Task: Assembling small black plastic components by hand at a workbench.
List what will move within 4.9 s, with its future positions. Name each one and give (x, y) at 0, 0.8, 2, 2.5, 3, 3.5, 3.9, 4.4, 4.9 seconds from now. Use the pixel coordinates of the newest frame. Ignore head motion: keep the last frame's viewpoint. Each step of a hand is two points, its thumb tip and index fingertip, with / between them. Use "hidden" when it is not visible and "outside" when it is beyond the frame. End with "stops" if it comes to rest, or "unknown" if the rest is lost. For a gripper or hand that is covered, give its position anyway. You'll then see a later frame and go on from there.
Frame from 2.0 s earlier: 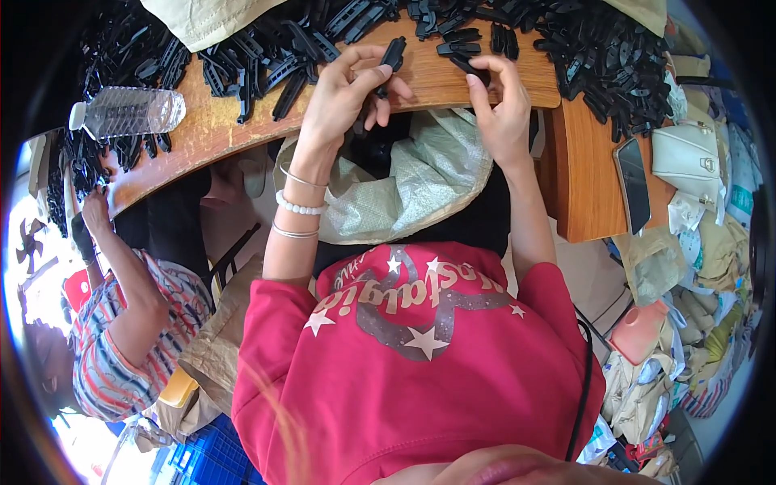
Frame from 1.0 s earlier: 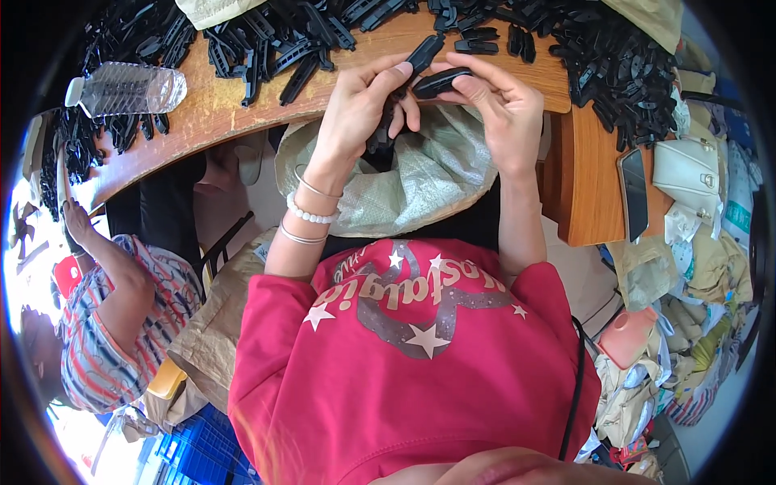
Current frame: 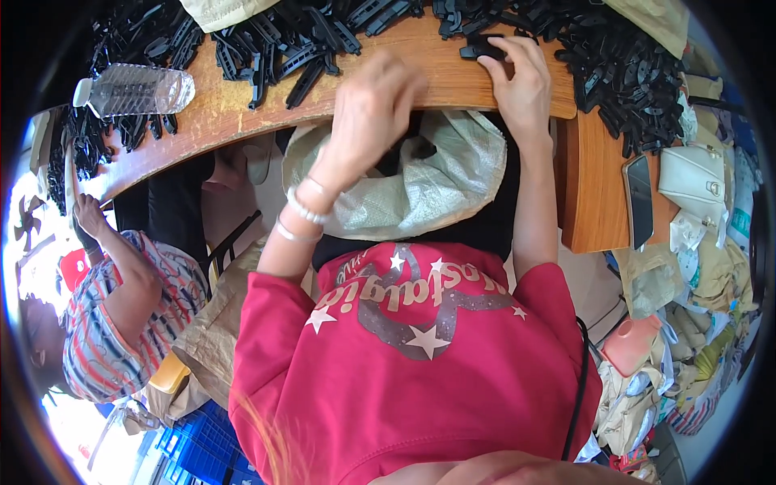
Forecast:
long black plastic lever: hidden (428, 59) (389, 69) hidden hidden hidden hidden hidden hidden
short black plastic clip: (483, 52) (429, 80) (395, 74) hidden hidden hidden hidden hidden hidden
long black plastic lever: hidden (412, 19) (420, 22) (423, 42) (450, 55) (427, 104) hidden hidden hidden
short black plastic clip: (483, 39) (483, 39) (485, 43) (489, 56) (455, 71) (434, 113) hidden hidden hidden
long black plastic lever: hidden hidden hidden hidden (387, 22) (387, 22) (400, 34) (416, 50) (439, 60)
short black plastic clip: hidden hidden hidden hidden hidden hidden (466, 39) (474, 44) (443, 79)
left hand: (414, 86)/(414, 68) (424, 52)/(424, 53) (405, 10)/(401, 47) (424, 50)/(424, 46) (456, 86)/(453, 57) (441, 130)/(433, 105) (405, 24)/(386, 13) (413, 48)/(402, 52) (422, 66)/(430, 55)
right hand: (483, 58)/(490, 44) (449, 83)/(440, 67) (484, 45)/(492, 31) (491, 64)/(485, 51) (467, 85)/(472, 53) (467, 94)/(466, 76) (471, 46)/(470, 31) (485, 50)/(474, 27) (451, 75)/(447, 65)

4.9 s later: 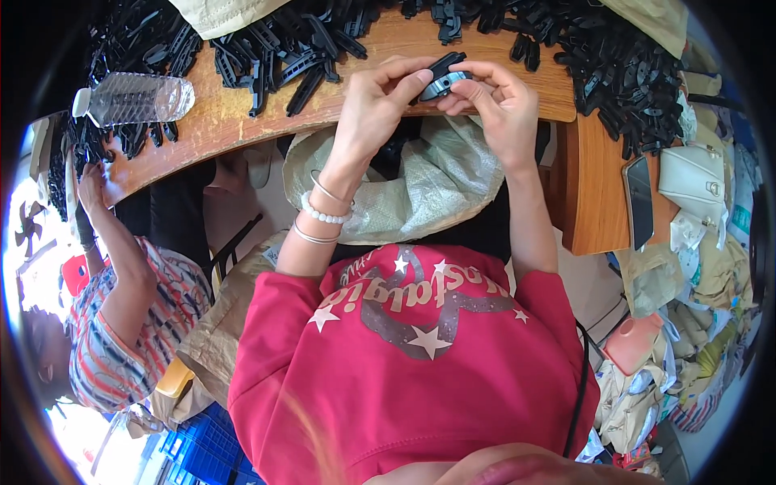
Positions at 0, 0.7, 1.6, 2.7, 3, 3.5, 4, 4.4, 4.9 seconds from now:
long black plastic lever: (441, 65) (446, 82) hidden hidden hidden hidden hidden hidden hidden
long black plastic lever: hidden hidden hidden hidden (421, 85) (404, 88) (430, 104) (410, 147) hidden
short black plastic clip: hidden hidden hidden (517, 70) (498, 86) (433, 114) (432, 119) (416, 152) hidden
long black plastic lever: hidden hidden hidden hidden hidden hidden (420, 67) (420, 67) (423, 103)
left hand: (424, 72)/(432, 60) (440, 111)/(442, 73) (480, 14)/(446, 3) (427, 73)/(411, 71) (426, 90)/(404, 87) (406, 100)/(408, 89) (430, 133)/(423, 104) (419, 150)/(411, 133) (433, 105)/(422, 79)
right hand: (453, 81)/(449, 71) (456, 97)/(467, 69) outside (506, 72)/(522, 72) (484, 90)/(499, 65) (450, 114)/(445, 98) (447, 122)/(455, 81) (486, 97)/(480, 84) (482, 92)/(487, 83)

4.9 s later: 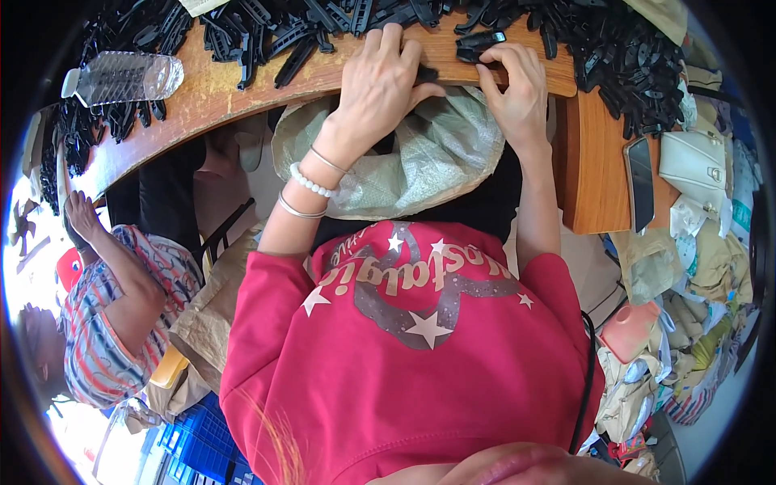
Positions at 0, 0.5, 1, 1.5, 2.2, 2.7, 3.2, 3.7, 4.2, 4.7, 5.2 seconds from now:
long black plastic lever: (420, 73) (421, 73) (448, 82) (444, 85) (373, 80) hidden hidden hidden hidden hidden hidden
short black plastic clip: (475, 56) (472, 79) (459, 99) (446, 99) (381, 91) hidden hidden hidden hidden hidden hidden
long black plastic lever: hidden hidden hidden hidden hidden (430, 23) (434, 54) (433, 68) (423, 96) hidden hidden
short black plastic clip: (481, 40) (481, 40) (481, 40) (481, 40) (479, 37) (489, 49) (483, 76) (453, 90) (427, 103) hidden hidden
long black plastic lever: hidden hidden hidden hidden hidden hidden (401, 23) (401, 23) (401, 23) (410, 19) (420, 33)
short black plastic clip: hidden hidden hidden hidden hidden hidden hidden hidden hidden (472, 25) (431, 47)
left hand: (430, 76)/(419, 49) (404, 73)/(414, 55) (439, 105)/(454, 77) (444, 112)/(450, 73) (337, 16)/(386, 63) (440, 31)/(412, 34) (429, 66)/(438, 54) (447, 92)/(443, 60) (427, 120)/(418, 94) (414, 33)/(400, 27) (417, 48)/(405, 46)
right hand: (481, 65)/(486, 56) (487, 81)/(480, 66) (476, 98)/(472, 89) (455, 101)/(463, 77) (478, 44)/(488, 30) (481, 55)/(491, 40) (481, 67)/(490, 57) (459, 76)/(467, 55) (454, 90)/(454, 70) (476, 34)/(478, 18) (439, 57)/(440, 36)

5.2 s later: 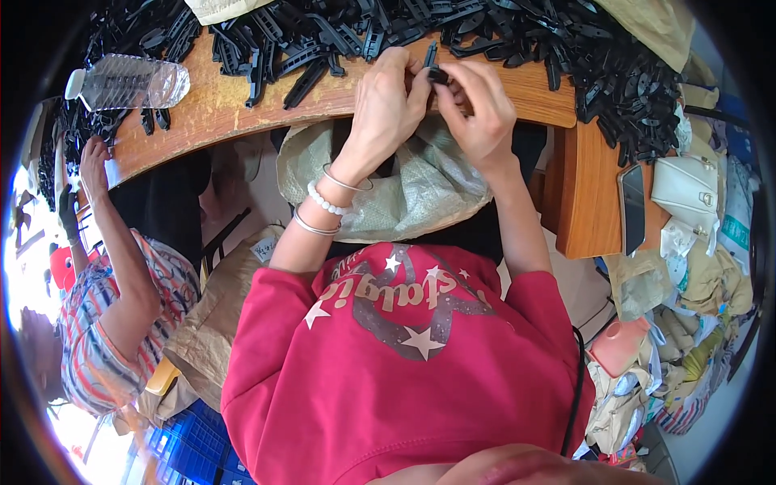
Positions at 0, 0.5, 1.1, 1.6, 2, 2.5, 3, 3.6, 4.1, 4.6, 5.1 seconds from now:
long black plastic lever: (428, 61) (414, 60) (422, 80) (417, 103) hidden hidden hidden hidden hidden hidden hidden
short black plastic clip: (439, 76) (455, 76) (431, 93) (428, 109) hidden hidden hidden hidden hidden hidden hidden
long black plastic lever: hidden hidden hidden hidden hidden (435, 57) (445, 88) (415, 124) hidden hidden hidden
short black plastic clip: hidden hidden hidden hidden (504, 69) (468, 91) (448, 103) (423, 131) hidden hidden hidden
long black plastic lever: hidden hidden hidden hidden hidden hidden hidden hidden outside (409, 76) (439, 71)
short black plastic clip: hidden hidden hidden hidden hidden (489, 64) (489, 64) (489, 64) (479, 65) (475, 71) (441, 87)
left hand: (424, 75)/(413, 73) (412, 63)/(411, 57) (429, 103)/(428, 83) (422, 78)/(421, 95) (467, 59)/(469, 46) (437, 71)/(433, 52) (442, 117)/(435, 92) (428, 148)/(415, 118) outside (400, 58)/(415, 51) (439, 102)/(435, 72)
right hand: (446, 86)/(449, 66) (449, 80)/(450, 64) (447, 96)/(448, 74) (485, 82)/(483, 70) (508, 78)/(513, 63) (483, 96)/(479, 78) (460, 107)/(475, 66) (447, 129)/(446, 107) (473, 69)/(482, 58) (464, 81)/(459, 54) (450, 99)/(450, 74)

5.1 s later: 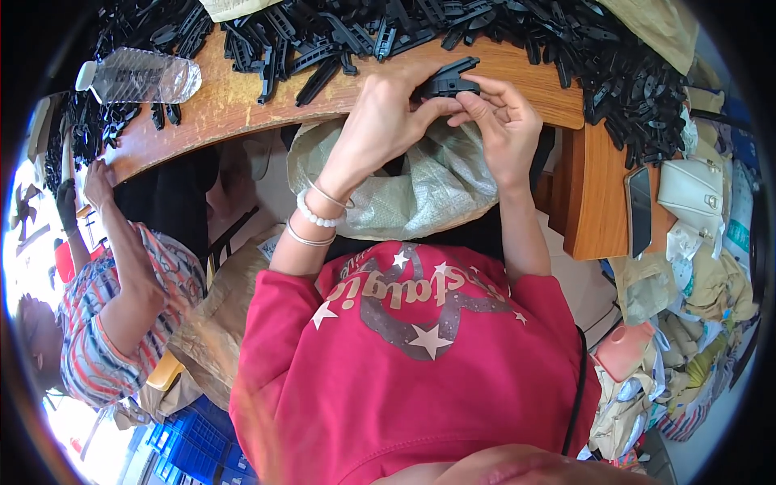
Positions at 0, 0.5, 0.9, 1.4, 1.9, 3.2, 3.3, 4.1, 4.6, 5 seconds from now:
long black plastic lever: (449, 70) (430, 91) hidden hidden hidden hidden hidden hidden hidden hidden
short black plastic clip: (451, 86) (438, 97) hidden hidden hidden hidden hidden hidden hidden hidden
long black plastic lever: hidden hidden (401, 14) (430, 52) (433, 57) (442, 96) (445, 98) hidden hidden hidden
short black plastic clip: hidden hidden hidden (513, 43) (512, 71) (447, 106) (447, 110) hidden hidden hidden
short black plastic clip: hidden hidden hidden hidden hidden hidden hidden (456, 61) (444, 73) (438, 86)
left hand: (449, 100)/(445, 71) (448, 99)/(442, 81) (387, 12)/outside (433, 68)/(420, 50) (431, 54)/(438, 54) (440, 124)/(435, 93) (438, 130)/(433, 99) (425, 78)/(441, 55) (417, 60)/(431, 50) (443, 99)/(441, 67)
right hand: (459, 98)/(459, 74) (460, 95)/(456, 79) (476, 47)/(479, 22) (500, 42)/(511, 27) (502, 68)/(493, 49) (459, 106)/(459, 81) (457, 112)/(455, 87) (466, 62)/(459, 42) (462, 77)/(454, 58) (460, 84)/(464, 56)

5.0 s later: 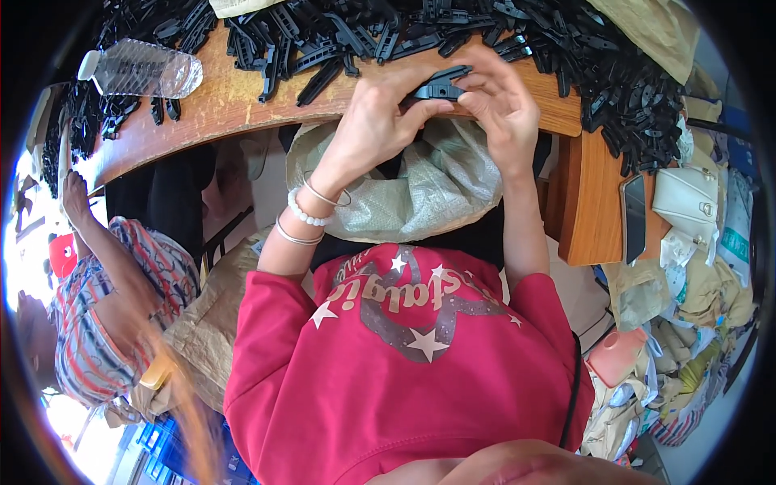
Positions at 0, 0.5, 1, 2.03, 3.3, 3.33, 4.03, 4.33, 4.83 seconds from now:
long black plastic lever: (441, 76) (388, 81) hidden hidden hidden hidden hidden hidden hidden
short black plastic clip: (439, 91) (395, 93) hidden hidden hidden hidden hidden hidden hidden
long black plastic lever: hidden hidden (438, 52) (437, 50) (420, 149) (420, 149) hidden hidden hidden
short black plastic clip: hidden (451, 46) (465, 73) (451, 67) (427, 154) (427, 154) hidden hidden hidden
long black plastic lever: hidden hidden hidden hidden hidden hidden (451, 25) (432, 78) (462, 71)
short black plastic clip: hidden hidden hidden hidden (513, 49) (513, 49) (469, 72) (479, 79) (469, 90)
left hand: (443, 104)/(442, 73) (416, 49)/(402, 68) (443, 61)/(425, 46) (415, 53)/(432, 56) (435, 154)/(426, 133) (438, 151)/(428, 133) (451, 36)/(435, 30) (426, 60)/(434, 64) (456, 83)/(459, 77)
right hand: (461, 90)/(466, 62) (459, 57)/(460, 41) (471, 82)/(476, 63) (481, 68)/(468, 53) (500, 83)/(499, 70) (513, 73)/(514, 59) (464, 79)/(470, 61) (489, 88)/(485, 67) (474, 97)/(473, 80)

